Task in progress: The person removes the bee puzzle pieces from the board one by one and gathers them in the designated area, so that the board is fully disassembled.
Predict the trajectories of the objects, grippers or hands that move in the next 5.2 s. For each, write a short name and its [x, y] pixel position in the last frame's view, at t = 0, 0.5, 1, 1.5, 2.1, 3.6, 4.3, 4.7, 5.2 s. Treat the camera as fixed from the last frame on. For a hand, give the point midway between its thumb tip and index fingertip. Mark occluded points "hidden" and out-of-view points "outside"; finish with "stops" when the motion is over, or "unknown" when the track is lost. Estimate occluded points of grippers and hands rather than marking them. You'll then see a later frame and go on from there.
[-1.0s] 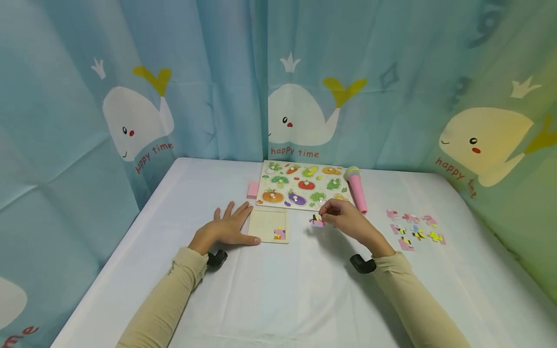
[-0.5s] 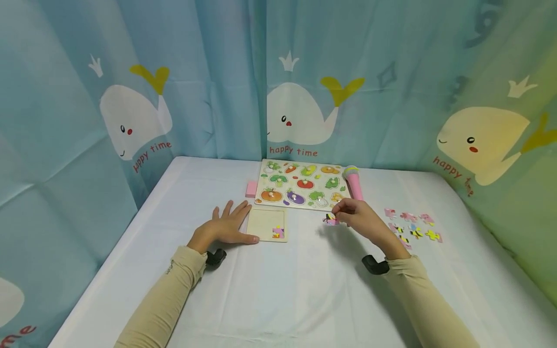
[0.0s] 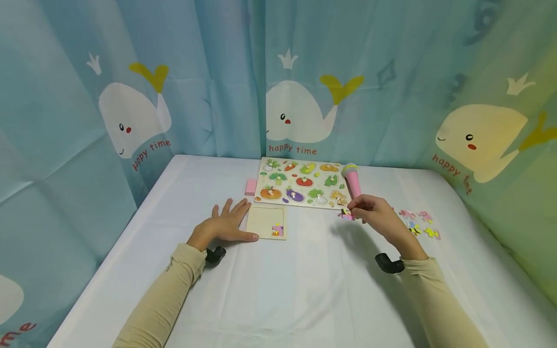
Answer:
pink puzzle piece with black bee markings: [346, 215] [363, 215] [384, 217] [405, 220] [417, 229] [419, 241] hidden hidden [421, 241]
right hand: [361, 210] [379, 210] [399, 212] [420, 214] [436, 224] [436, 233] [405, 214] [374, 209] [334, 209]

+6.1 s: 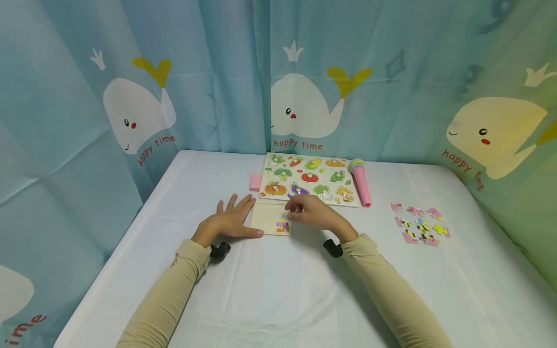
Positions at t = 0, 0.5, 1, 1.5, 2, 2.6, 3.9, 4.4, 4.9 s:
pink and orange corner puzzle piece: [283, 226] [281, 227] [282, 227] [282, 227] [282, 225] [289, 224] [322, 221] [338, 221] [357, 221]
right hand: [298, 215] [291, 226] [292, 230] [291, 229] [293, 223] [301, 218] [334, 214] [350, 214] [369, 214]

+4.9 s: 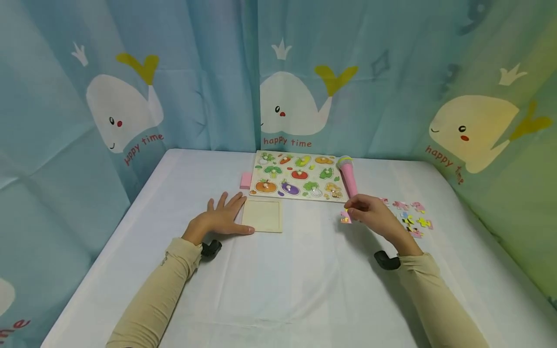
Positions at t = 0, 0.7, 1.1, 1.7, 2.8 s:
pink and orange corner puzzle piece: [346, 217] [373, 213] [392, 217] [424, 225] hidden
right hand: [357, 209] [384, 206] [405, 209] [433, 218] unknown

